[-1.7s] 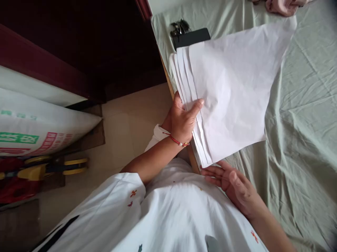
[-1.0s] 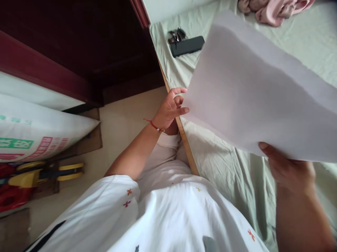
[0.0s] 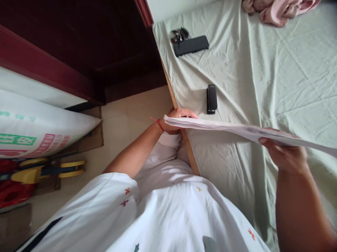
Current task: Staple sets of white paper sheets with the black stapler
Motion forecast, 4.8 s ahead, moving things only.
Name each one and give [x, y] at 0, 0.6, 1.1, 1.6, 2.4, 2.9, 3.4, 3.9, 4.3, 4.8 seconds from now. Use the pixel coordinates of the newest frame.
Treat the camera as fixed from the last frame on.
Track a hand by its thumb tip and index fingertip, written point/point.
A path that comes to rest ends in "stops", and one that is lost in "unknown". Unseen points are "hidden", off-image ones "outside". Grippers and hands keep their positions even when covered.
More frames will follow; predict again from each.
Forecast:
stack of white paper sheets: [240, 131] [235, 127] [242, 155] [237, 153] [241, 146] [239, 145] [251, 151] [236, 133] [235, 138] [235, 135]
left hand: [197, 129]/[197, 126] [203, 126]/[198, 129] [217, 140]/[199, 138] [199, 118]/[204, 112] [206, 104]/[213, 98] [202, 110]/[217, 106] [203, 112]/[205, 99] [208, 124]/[196, 133] [209, 125]/[194, 131] [206, 122]/[195, 129]
right hand: [256, 138]/[264, 133] [259, 137]/[275, 124] [264, 141]/[266, 146] [255, 136]/[255, 139] [259, 134]/[259, 140] [259, 135]/[260, 141] [278, 147]/[276, 153] [255, 133]/[257, 146] [252, 140]/[255, 135] [255, 137]/[258, 131]

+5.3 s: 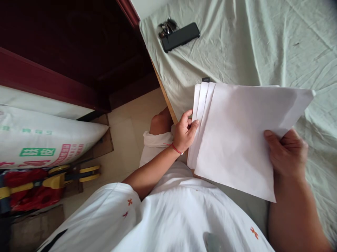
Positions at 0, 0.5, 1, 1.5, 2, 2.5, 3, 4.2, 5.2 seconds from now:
left hand: [200, 120]/[196, 113] [201, 122]/[197, 123] [201, 121]/[196, 122] [199, 121]/[192, 104] [199, 119]/[199, 112] [202, 120]/[199, 121] [206, 122]/[197, 124] [206, 125]/[203, 120] [207, 126]/[204, 121]
right hand: [264, 132]/[265, 129] [264, 133]/[266, 128] [259, 133]/[262, 130] [265, 134]/[268, 132] [271, 133]/[275, 139] [266, 133]/[269, 132] [268, 130]/[274, 130] [270, 131]/[276, 131] [273, 129]/[280, 126]

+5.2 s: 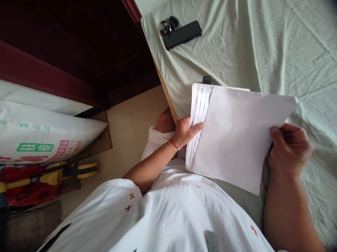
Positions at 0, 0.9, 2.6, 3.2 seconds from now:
stack of white paper sheets: [234, 136] [231, 131] [229, 112] [253, 102]
left hand: [207, 124]/[204, 119] [207, 122]/[204, 118] [201, 120]/[198, 112] [174, 101]/[184, 100]
right hand: [271, 128]/[277, 125] [263, 133]/[276, 124] [273, 145]/[267, 133] [268, 138]/[283, 131]

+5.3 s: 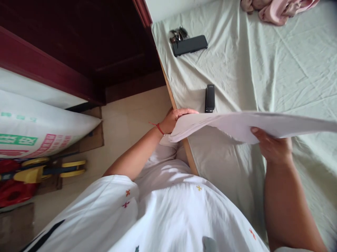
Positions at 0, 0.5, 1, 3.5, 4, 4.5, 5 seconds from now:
stack of white paper sheets: [240, 126] [242, 115] [243, 111] [237, 149] [235, 148] [233, 147] [237, 146]
left hand: [196, 121]/[200, 116] [196, 122]/[192, 111] [200, 118]/[200, 115] [196, 113]/[211, 105] [198, 113]/[205, 98] unknown
right hand: [252, 131]/[259, 124] [256, 137]/[268, 132] [256, 135]/[262, 129] [256, 139]/[256, 147] unknown

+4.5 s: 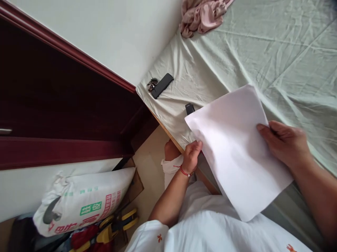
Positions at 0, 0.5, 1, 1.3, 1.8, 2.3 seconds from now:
right hand: [258, 127]/[270, 140] [260, 128]/[263, 125] [267, 126]/[266, 123] [269, 126]/[269, 124] stops

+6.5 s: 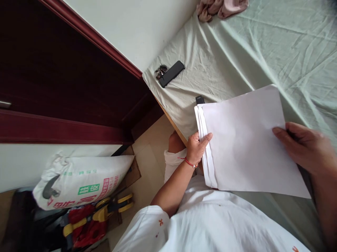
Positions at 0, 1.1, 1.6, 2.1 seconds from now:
stack of white paper sheets: [246, 143] [225, 126] [210, 112] [222, 114]
left hand: [213, 133]/[210, 137] [197, 126]/[195, 123] [190, 122]/[188, 119] [197, 125]/[193, 121]
right hand: [274, 131]/[293, 142] [281, 128]/[281, 127] [247, 166]/[233, 157] unknown

